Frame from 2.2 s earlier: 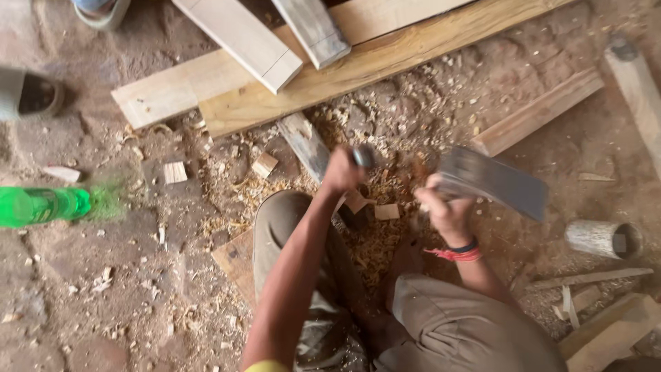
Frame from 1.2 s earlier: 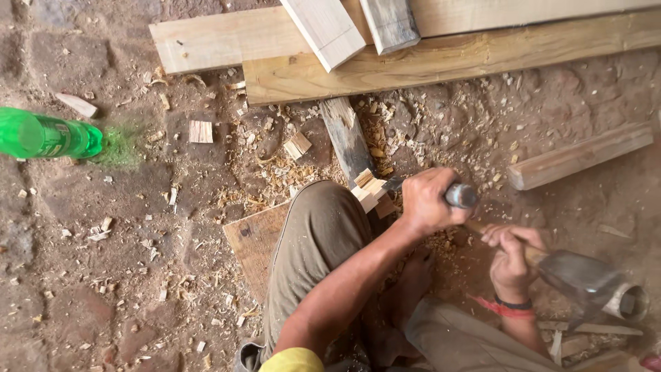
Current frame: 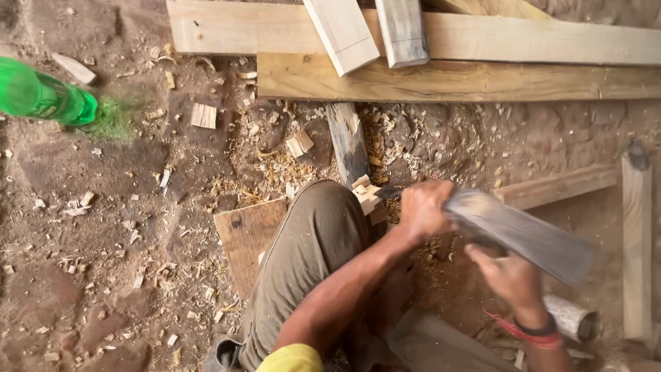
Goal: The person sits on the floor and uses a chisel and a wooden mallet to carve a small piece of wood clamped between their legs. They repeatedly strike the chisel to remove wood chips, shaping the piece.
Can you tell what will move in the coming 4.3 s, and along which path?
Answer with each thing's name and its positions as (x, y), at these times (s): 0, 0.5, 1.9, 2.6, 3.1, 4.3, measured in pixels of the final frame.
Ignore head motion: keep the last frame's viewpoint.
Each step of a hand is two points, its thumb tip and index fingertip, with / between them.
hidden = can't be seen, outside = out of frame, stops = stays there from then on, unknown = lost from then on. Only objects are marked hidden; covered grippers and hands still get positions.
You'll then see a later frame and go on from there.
metal-capped chisel: (413, 196) (415, 197) (423, 198) (417, 202) (412, 201) (463, 176)
adze-shaped hammer with wooden handle: (513, 236) (508, 221) (627, 251) (643, 282) (630, 254) (567, 298)
left hand: (458, 203)/(448, 194) (460, 206)/(447, 196) (444, 202)/(440, 194) (438, 198)/(431, 194) (432, 193)/(428, 192) (486, 192)/(473, 189)
right hand: (473, 248)/(484, 227) (474, 240)/(481, 226) (526, 250)/(528, 256) (563, 248)/(568, 252) (518, 241)/(520, 249) (509, 254)/(517, 257)

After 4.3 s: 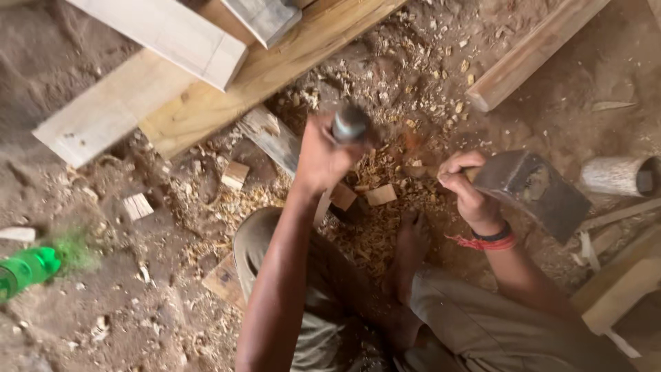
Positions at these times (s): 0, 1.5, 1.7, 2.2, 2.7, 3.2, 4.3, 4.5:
metal-capped chisel: (346, 132) (374, 180) (374, 176) (370, 179) (367, 180) (358, 177) (350, 171) (346, 168)
adze-shaped hammer with wooden handle: (518, 189) (504, 181) (507, 197) (572, 162) (562, 170) (550, 158) (506, 157) (445, 156)
left hand: (374, 138)/(366, 138) (401, 179)/(394, 154) (405, 165)/(393, 155) (397, 166)/(384, 166) (396, 173)/(382, 172) (388, 168)/(377, 162) (378, 162)/(366, 154) (378, 161)/(370, 148)
right hand: (448, 172)/(455, 172) (556, 165)/(565, 183) (554, 169)/(572, 197) (505, 181)/(509, 184) (477, 184)/(474, 167) (472, 176)/(466, 165) (450, 183)/(444, 162) (424, 187)/(425, 156)

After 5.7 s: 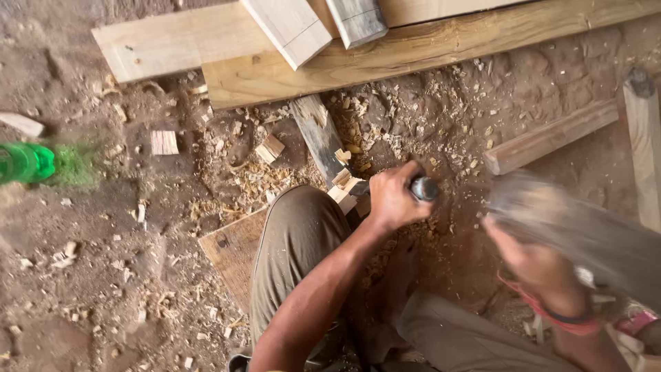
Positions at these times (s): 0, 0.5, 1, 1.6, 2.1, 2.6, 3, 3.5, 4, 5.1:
metal-capped chisel: (399, 188) (394, 173) (348, 195) (257, 219) (212, 231) hidden hidden hidden hidden (439, 207)
adze-shaped hammer with wooden handle: (573, 236) (500, 204) (555, 278) (580, 304) (558, 307) (535, 305) (539, 321) (557, 319) (558, 312) (560, 320)
small notched wooden workpiece: (346, 192) (346, 192) (346, 192) (346, 192) (351, 200) (348, 217) (340, 223) (344, 206) (339, 209) (400, 241)
left hand: (427, 186)/(417, 175) (418, 183)/(409, 170) (379, 180)/(371, 175) (263, 245)/(251, 261) (274, 262)/(261, 274) (279, 255)/(267, 263) (273, 254)/(262, 260) (262, 262)/(253, 264) (263, 257)/(256, 254) (461, 209)/(446, 196)
right hand: (482, 222)/(484, 204) (471, 220)/(471, 197) (503, 246)/(502, 254) (547, 267)/(550, 272) (538, 269)/(539, 269) (517, 267)/(521, 269) (531, 275)/(523, 275) (537, 275)/(540, 281) (539, 270)/(536, 273) (526, 267)/(533, 273)

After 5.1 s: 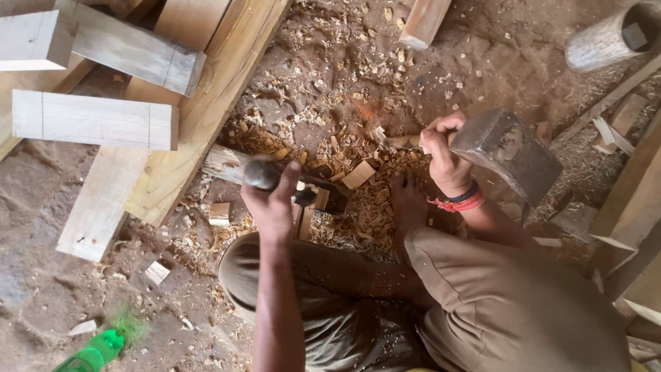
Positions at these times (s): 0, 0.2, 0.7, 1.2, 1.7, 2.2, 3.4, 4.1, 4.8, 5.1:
metal-capped chisel: (274, 182) (271, 185) (271, 202) (307, 186) (309, 197) hidden (277, 194) (295, 200) (298, 194) (300, 191)
adze-shaped hammer with wooden handle: (498, 153) (495, 154) (472, 171) (602, 154) (386, 172) (349, 201) (485, 171) (353, 163) (390, 120) (323, 176)
left hand: (291, 166)/(278, 163) (283, 168)/(276, 167) (287, 184)/(282, 178) (331, 180)/(327, 185) (331, 191)/(331, 188) (344, 194)/(343, 181) (298, 180)/(298, 183) (320, 189)/(316, 187) (325, 189)/(321, 194) (319, 182)/(315, 172)
right hand: (431, 133)/(439, 133) (428, 135)/(437, 136) (407, 143)/(417, 146) (441, 154)/(456, 171) (377, 200)/(370, 172) (359, 200)/(358, 178) (394, 166)/(402, 161) (359, 203)/(359, 184) (356, 202)/(352, 191) (347, 196)/(349, 184)

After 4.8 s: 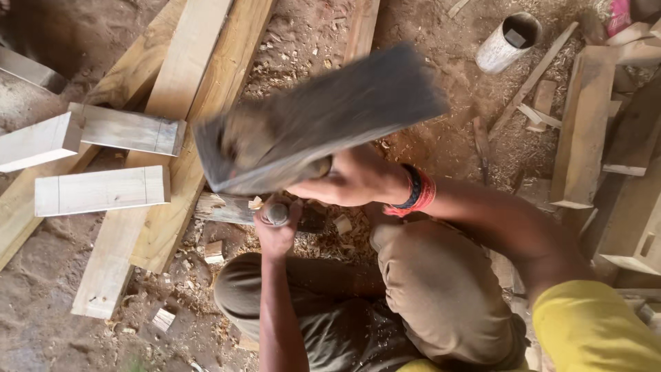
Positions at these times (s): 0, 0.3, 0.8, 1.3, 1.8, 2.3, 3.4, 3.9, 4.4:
metal-capped chisel: (275, 214) (276, 211) (277, 206) (272, 212) (277, 213) (236, 205) hidden hidden hidden
adze-shaped hammer with wooden handle: (315, 124) (286, 187) (355, 112) (316, 120) (285, 169) (308, 188) (303, 179) (292, 189) (290, 199)
left hand: (296, 206)/(295, 211) (292, 202)/(288, 195) (297, 204)/(293, 202) (291, 203)/(288, 205) (291, 202)/(285, 200) (250, 190)/(264, 191) (287, 210)/(277, 198) (295, 197)/(281, 184) (289, 213)/(276, 197)
right hand: (304, 190)/(301, 183) (309, 200)/(309, 190) (304, 168)/(314, 175) (294, 175)/(298, 169) (304, 192)/(307, 187) (319, 194)/(325, 204) (316, 186)/(325, 180) (325, 202)/(336, 205) (324, 205)/(322, 200)

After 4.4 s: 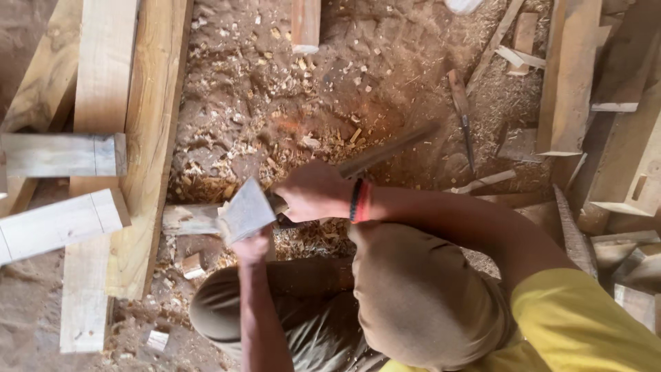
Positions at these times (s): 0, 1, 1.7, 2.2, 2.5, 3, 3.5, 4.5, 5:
metal-capped chisel: hidden hidden hidden (241, 213) (238, 215) hidden hidden (205, 224) (182, 221)
adze-shaped hammer with wooden handle: (258, 207) (246, 210) (239, 201) (246, 152) (243, 169) (238, 198) (253, 178) (357, 112) (368, 106)
left hand: (262, 218)/(245, 203) (260, 215)/(244, 200) (252, 207)/(248, 201) (259, 203)/(258, 208) (256, 200)/(252, 201) (263, 204)/(251, 193) (253, 191)/(256, 181) (226, 212)/(216, 198) (196, 213)/(195, 209)
right hand: (297, 205)/(294, 200) (258, 203)/(268, 191) (266, 201)/(282, 195) (234, 196)/(235, 182) (266, 196)/(266, 188) (265, 210)/(271, 200) (270, 192)/(271, 180) (308, 142)/(302, 133) (316, 127)/(319, 134)

